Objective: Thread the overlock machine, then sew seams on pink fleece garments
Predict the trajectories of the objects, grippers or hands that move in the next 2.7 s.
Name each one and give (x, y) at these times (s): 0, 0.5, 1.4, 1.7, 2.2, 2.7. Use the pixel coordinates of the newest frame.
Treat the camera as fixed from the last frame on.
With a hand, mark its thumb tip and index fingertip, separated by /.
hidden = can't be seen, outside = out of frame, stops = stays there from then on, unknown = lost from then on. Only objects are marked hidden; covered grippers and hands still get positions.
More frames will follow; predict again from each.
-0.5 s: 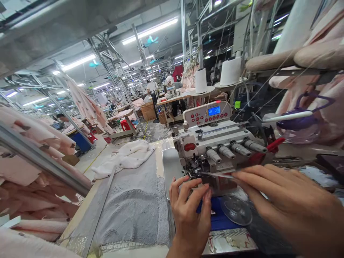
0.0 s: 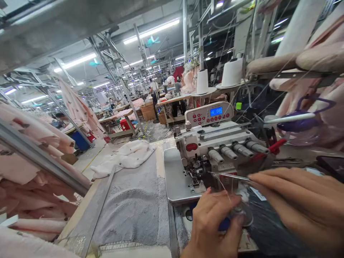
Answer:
metal tweezers: (240, 178) (228, 170) (225, 168) (225, 168) stops
white sewing thread: (224, 188) (214, 178) (212, 173) (211, 170) (210, 168) (209, 166)
left hand: (241, 217)/(245, 199) (219, 200)/(224, 194) (215, 200)/(223, 196) stops
right hand: (261, 182)/(250, 176) (248, 170)/(239, 171) (244, 172)/(239, 180) (244, 168)/(236, 175) (244, 170)/(235, 173) (243, 172)/(230, 172)

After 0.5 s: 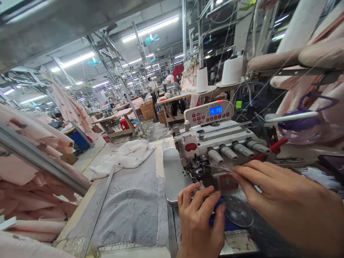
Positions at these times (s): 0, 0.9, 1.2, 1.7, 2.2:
white sewing thread: (213, 179) (211, 173) (210, 171) (210, 168) (208, 167)
right hand: (249, 171)/(239, 172) (244, 173)/(239, 180) (244, 169)/(236, 176) (244, 171)/(235, 174) (243, 173)/(230, 173)

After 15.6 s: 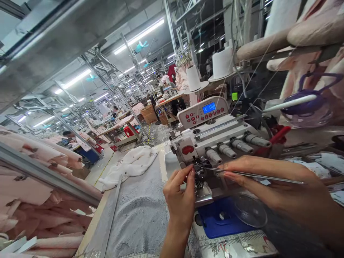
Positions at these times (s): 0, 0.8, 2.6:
metal tweezers: (253, 176) (253, 183) (234, 181)
left hand: (192, 171)/(195, 166) (196, 177)/(201, 176) (192, 174)/(197, 171)
right hand: (231, 172)/(227, 173) (228, 176)/(223, 175) (223, 179)/(214, 175)

